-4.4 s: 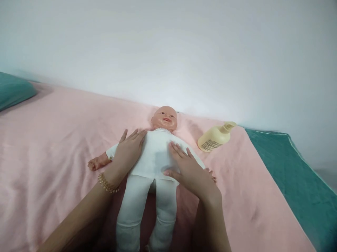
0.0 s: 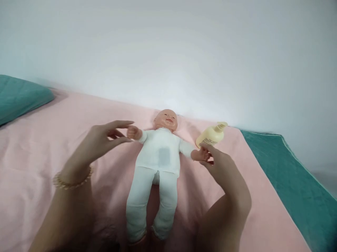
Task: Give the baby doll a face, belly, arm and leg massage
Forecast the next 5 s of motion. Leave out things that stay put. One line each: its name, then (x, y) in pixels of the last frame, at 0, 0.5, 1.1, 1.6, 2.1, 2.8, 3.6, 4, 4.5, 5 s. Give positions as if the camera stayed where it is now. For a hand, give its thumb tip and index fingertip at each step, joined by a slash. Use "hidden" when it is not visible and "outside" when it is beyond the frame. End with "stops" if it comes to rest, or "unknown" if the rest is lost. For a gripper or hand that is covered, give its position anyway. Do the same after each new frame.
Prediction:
left hand: (132, 136)/(130, 125) (109, 144)/(105, 144) (151, 149)/(152, 146) (155, 159)/(157, 164) (135, 144)/(134, 139) (112, 138)/(104, 139) (158, 161)/(158, 160) (154, 157)/(154, 154) (114, 143)/(103, 145) (120, 136)/(107, 138)
right hand: (204, 158)/(198, 151) (209, 168)/(204, 163) (187, 153)/(182, 139) (171, 159)/(161, 151) (198, 155)/(190, 147) (211, 162)/(205, 152) (165, 162)/(159, 147) (174, 159)/(165, 147) (209, 166)/(203, 158) (210, 162)/(206, 152)

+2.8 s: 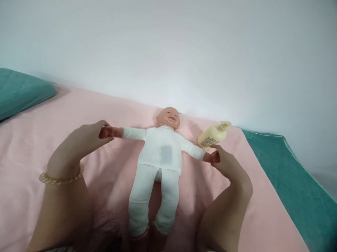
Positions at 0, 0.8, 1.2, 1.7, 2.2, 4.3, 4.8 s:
left hand: (115, 134)/(107, 136) (160, 158)/(160, 157) (156, 155)/(157, 152) (116, 140)/(106, 141) (123, 133)/(110, 134) (115, 137)/(107, 139) (160, 151)/(159, 152)
right hand: (213, 161)/(207, 150) (167, 159)/(162, 145) (177, 157)/(168, 145) (211, 165)/(205, 157) (212, 161)/(208, 151) (213, 161)/(207, 154) (181, 155)/(174, 139)

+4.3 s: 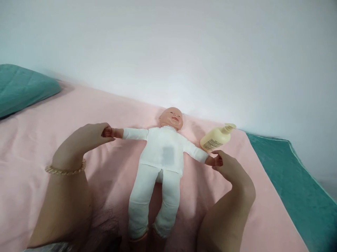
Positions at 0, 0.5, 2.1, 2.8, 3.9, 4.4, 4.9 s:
left hand: (117, 136)/(109, 138) (162, 151)/(161, 153) unknown
right hand: (216, 164)/(210, 157) (184, 157)/(177, 140) (214, 163)/(208, 157) (172, 162)/(165, 157) (210, 169)/(205, 162) (208, 155)/(206, 143) (171, 164)/(164, 150)

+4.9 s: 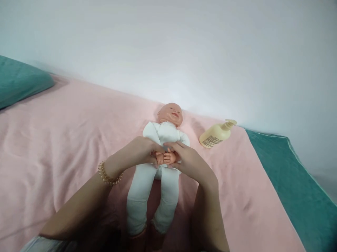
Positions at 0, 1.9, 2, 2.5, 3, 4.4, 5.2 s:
left hand: (158, 159)/(156, 161) (129, 113)/(127, 111) (130, 111)/(130, 108) (148, 105)/(146, 106) (154, 111)/(152, 111) (128, 163)/(121, 141) (128, 118)/(120, 114)
right hand: (170, 160)/(163, 147) (207, 145)/(210, 134) (206, 139)/(212, 127) unknown

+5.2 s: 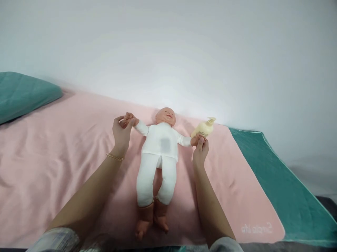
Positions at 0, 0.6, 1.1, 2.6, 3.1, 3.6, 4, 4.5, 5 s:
left hand: (134, 119)/(126, 117) (145, 113)/(144, 118) (148, 115)/(148, 120) (136, 148)/(132, 135) (146, 116)/(141, 113) (150, 115)/(149, 120) (148, 114)/(148, 118) (143, 119)/(137, 114) (132, 152)/(133, 149)
right hand: (203, 137)/(199, 135) (191, 116)/(184, 120) unknown

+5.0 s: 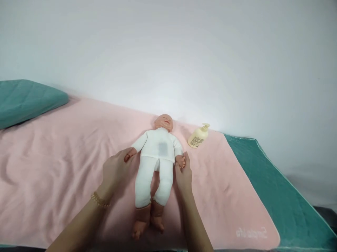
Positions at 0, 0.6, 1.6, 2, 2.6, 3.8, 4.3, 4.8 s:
left hand: (132, 154)/(132, 152) (130, 153)/(128, 145) (151, 119)/(149, 127) (146, 117)/(145, 118) (133, 134)/(125, 129) (117, 134)/(119, 133) (118, 136)/(118, 132) (120, 135)/(120, 134)
right hand: (178, 162)/(186, 151) (180, 163)/(184, 156) (168, 123)/(167, 123) unknown

